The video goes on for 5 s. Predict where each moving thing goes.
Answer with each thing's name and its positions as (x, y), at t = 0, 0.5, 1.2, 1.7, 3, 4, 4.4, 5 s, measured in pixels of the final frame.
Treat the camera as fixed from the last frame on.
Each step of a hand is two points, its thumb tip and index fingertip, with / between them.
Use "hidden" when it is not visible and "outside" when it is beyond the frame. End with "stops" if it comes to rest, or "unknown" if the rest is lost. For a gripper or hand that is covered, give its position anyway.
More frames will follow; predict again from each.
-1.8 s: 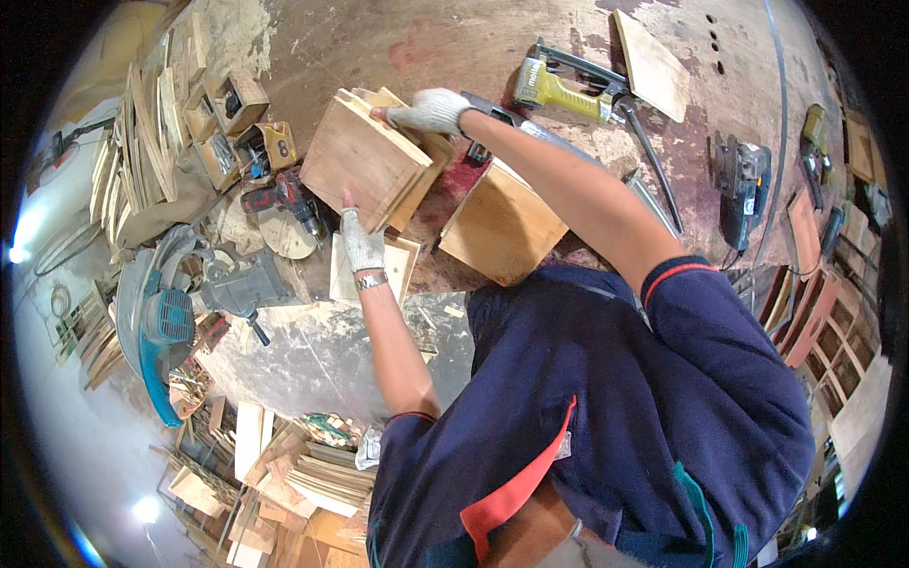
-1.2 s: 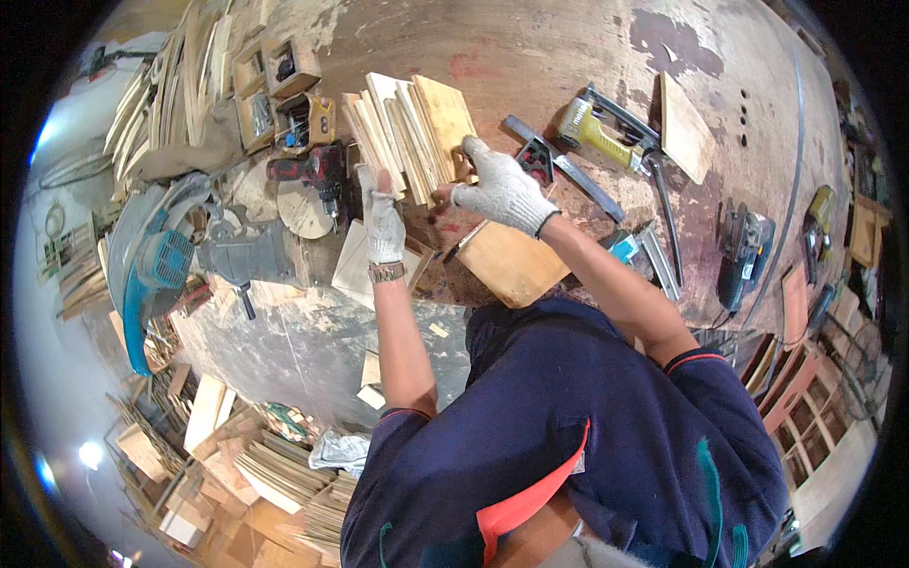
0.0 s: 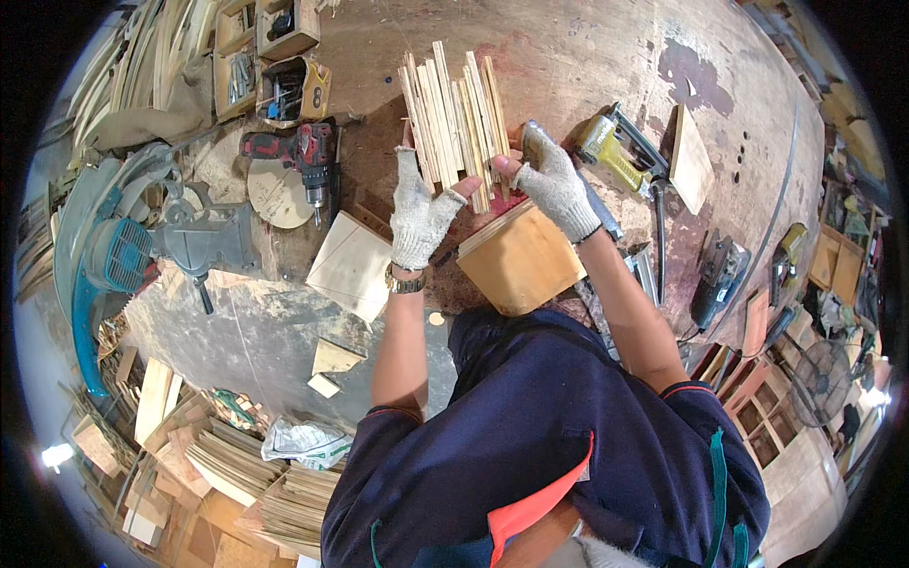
stack of mixed plywood panels: (453, 122) (452, 123) (445, 117) (441, 110) (451, 105) (451, 104) (454, 98) (448, 89)
right hand: (492, 161)/(497, 140) (491, 161)/(499, 138) (480, 150)/(492, 130) (477, 138)/(487, 125) (497, 138)/(511, 130) (468, 145)/(494, 109) (464, 131)/(487, 105) (464, 116)/(484, 98)

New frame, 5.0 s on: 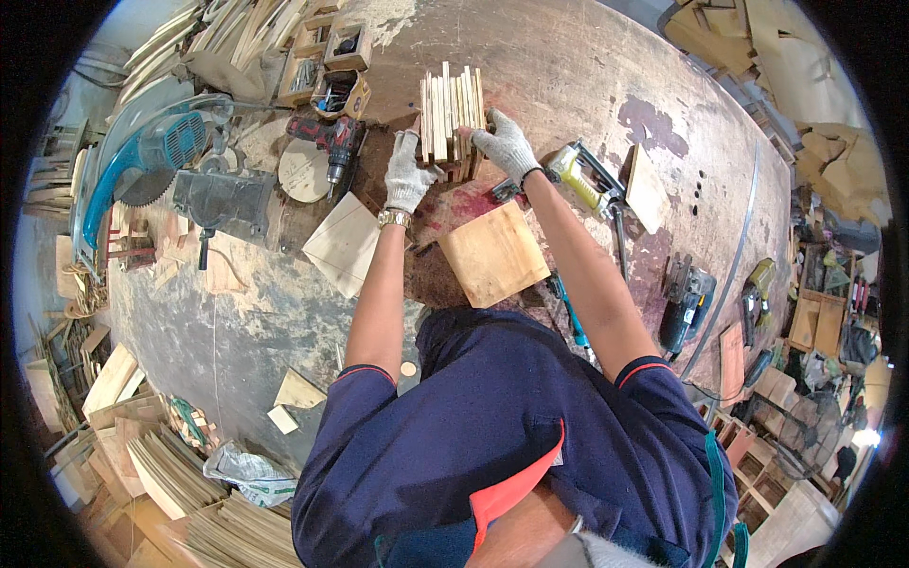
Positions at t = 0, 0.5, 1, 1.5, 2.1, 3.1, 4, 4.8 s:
stack of square plywood panels: (493, 254) (493, 254) (493, 254) (493, 254) (493, 254) (493, 254) (503, 241) (484, 103)
combination square: (507, 189) (507, 189) (507, 189) (507, 189) (507, 189) (517, 181) (570, 206) (570, 206)
left hand: (440, 171)/(417, 118) (450, 169)/(433, 112) (453, 168)/(439, 121) (453, 167)/(439, 121) (453, 165)/(440, 122) (469, 167)/(453, 121) (475, 164)/(467, 119) (447, 166)/(465, 127)
right hand: (459, 131)/(477, 125) (461, 134)/(479, 124) (449, 137)/(474, 120) (449, 135)/(474, 120) (448, 136)/(476, 120) (496, 185)/(514, 176) (525, 260)/(550, 239) (476, 143)/(511, 118)

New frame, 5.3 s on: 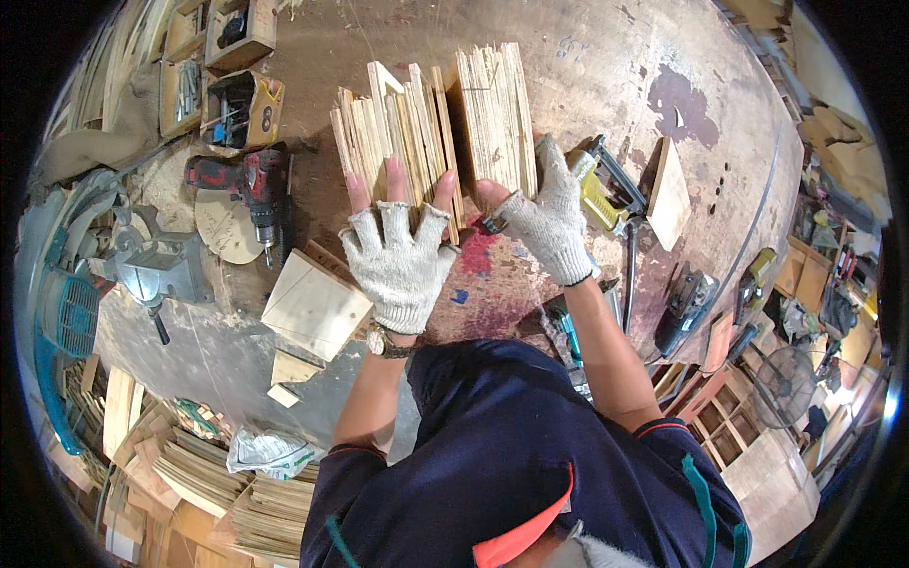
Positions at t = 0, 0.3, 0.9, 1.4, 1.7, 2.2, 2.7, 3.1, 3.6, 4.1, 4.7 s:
stack of mixed plywood panels: (393, 139) (392, 139) (394, 139) (393, 139) (391, 136) (392, 135) (394, 113) stops
stack of square plywood panels: (493, 122) (484, 123) (480, 128) (480, 126) (480, 124) (483, 124) (485, 114) (477, 116) stops
left hand: (440, 232)/(455, 171) (440, 231)/(459, 173) (461, 235)/(456, 178) (463, 231)/(458, 177) (457, 250)/(453, 177) (443, 232)/(452, 172) (437, 215)/(445, 153) (440, 206)/(445, 143) stops
right hand: (477, 185)/(518, 133) (465, 194)/(513, 133) (498, 182)/(515, 139) (497, 180)/(514, 140) (499, 177)/(514, 140) (467, 198)/(511, 137) (460, 179)/(505, 118) (488, 139)/(497, 116) (491, 139)/(497, 114) (484, 151)/(497, 117) (482, 154)/(493, 123)

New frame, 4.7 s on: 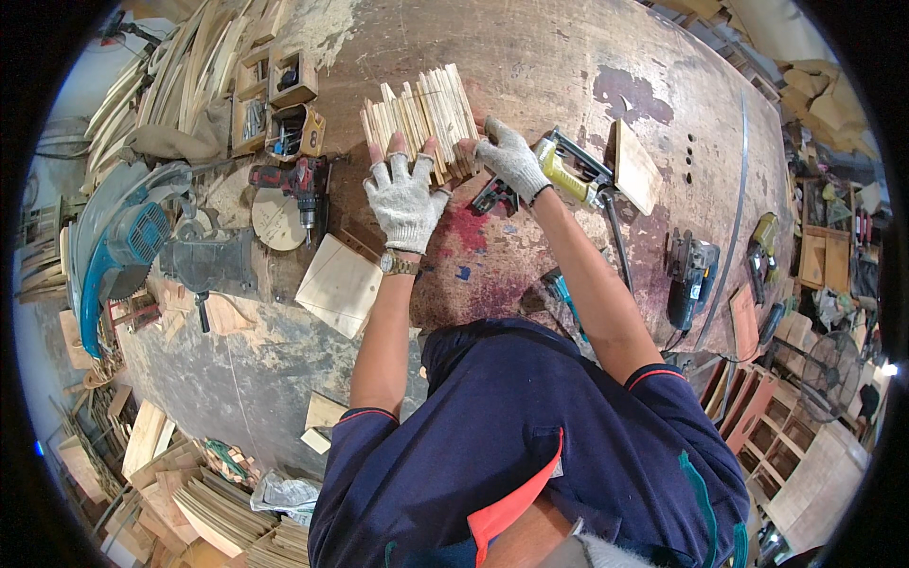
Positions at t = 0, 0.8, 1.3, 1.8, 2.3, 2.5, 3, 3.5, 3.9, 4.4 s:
stack of mixed plywood panels: (396, 122) (396, 122) (400, 121) (407, 122) (423, 111) (412, 114) (410, 113) (411, 109) (390, 118) (399, 129)
stack of square plywood panels: (449, 114) (450, 113) (456, 111) (498, 116) (548, 216) (543, 238) (477, 264) stops
left hand: (442, 189)/(431, 136) (442, 191)/(431, 136) (442, 188)/(431, 135) (449, 179)/(430, 135) (462, 167)/(443, 127) (464, 166)/(443, 123) (464, 167)/(440, 123) (449, 170)/(430, 120) (438, 177)/(397, 121) (426, 187)/(375, 146)
right hand: (459, 144)/(469, 129) (451, 150)/(471, 124) (458, 148)/(475, 127) (511, 135)/(538, 122) (579, 246)/(586, 228) (573, 268)/(580, 250) (507, 282)/(526, 261) (459, 172)/(483, 151) (428, 149)/(457, 131) (431, 152)/(457, 133)

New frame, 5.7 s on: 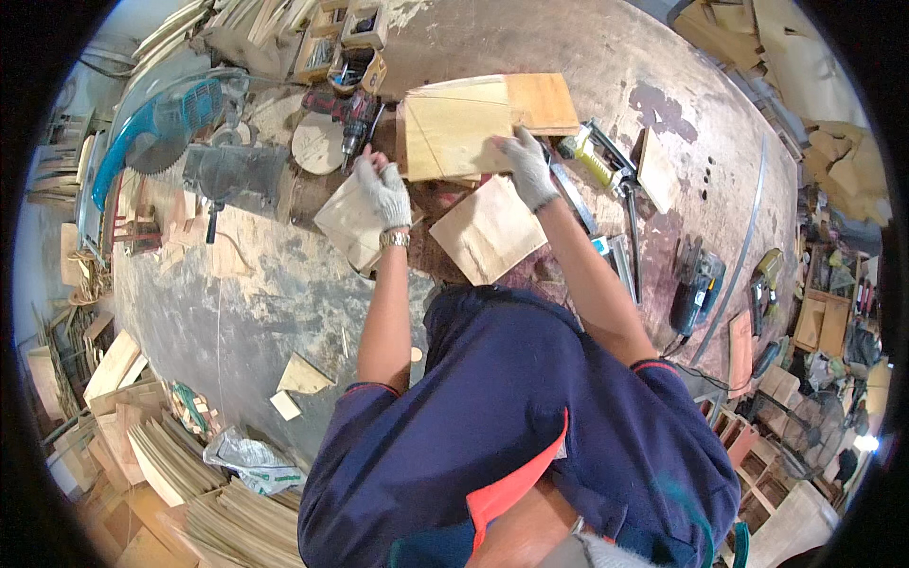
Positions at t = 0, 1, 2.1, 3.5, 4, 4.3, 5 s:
pencil-marked yellowish plywood panels: (457, 133) (482, 226) (486, 236) (495, 239) (495, 237) (494, 238) (503, 237)
teal nail gun: (608, 253) (608, 253) (608, 253) (599, 255) (557, 251) (544, 244) (596, 272)
left hand: (391, 160)/(375, 150) (466, 266)/(450, 266) (450, 283)/(450, 266) (472, 273)/(458, 272) (473, 274)/(462, 265) (471, 275)/(465, 263) (493, 258)/(485, 258)
right hand: (495, 143)/(501, 132) (527, 248)/(538, 235) (530, 282)/(534, 275) (584, 270)/(614, 243) (555, 263)/(564, 237) (543, 261)/(555, 236) (587, 291)/(596, 259)

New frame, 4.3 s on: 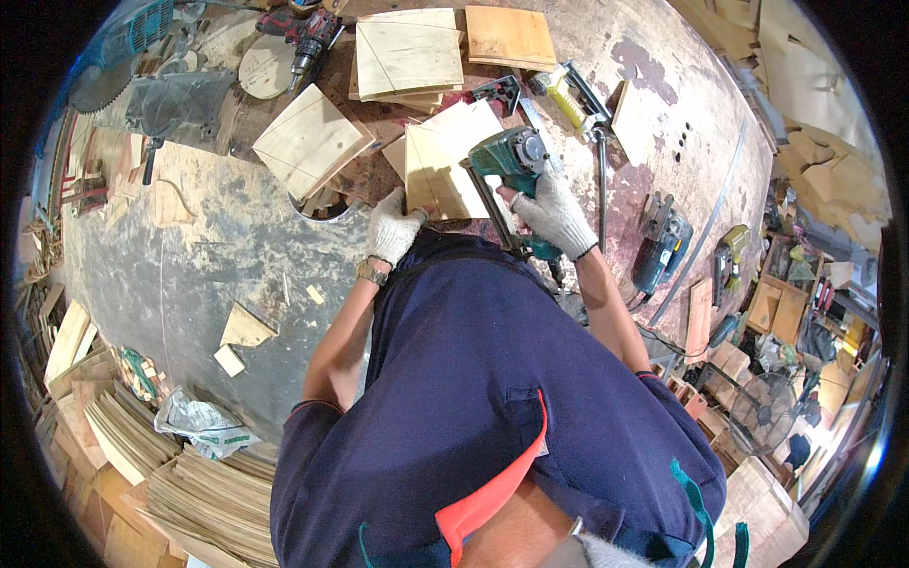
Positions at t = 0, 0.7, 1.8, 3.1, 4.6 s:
pencil-marked yellowish plywood panels: (449, 170) (461, 168) (438, 167) stops
teal nail gun: (511, 169) (559, 214) (565, 222) stops
hammer: hidden hidden (493, 178) (582, 137) (452, 166)
left hand: (421, 209)/(415, 197) (448, 190)/(439, 190) (425, 185)/(423, 187) (428, 195)/(427, 174) (400, 193)/(401, 159)
right hand: (505, 196)/(519, 171) (547, 236)/(559, 203) (529, 210)/(524, 194) (563, 185)/(557, 189) (482, 193)/(479, 180)

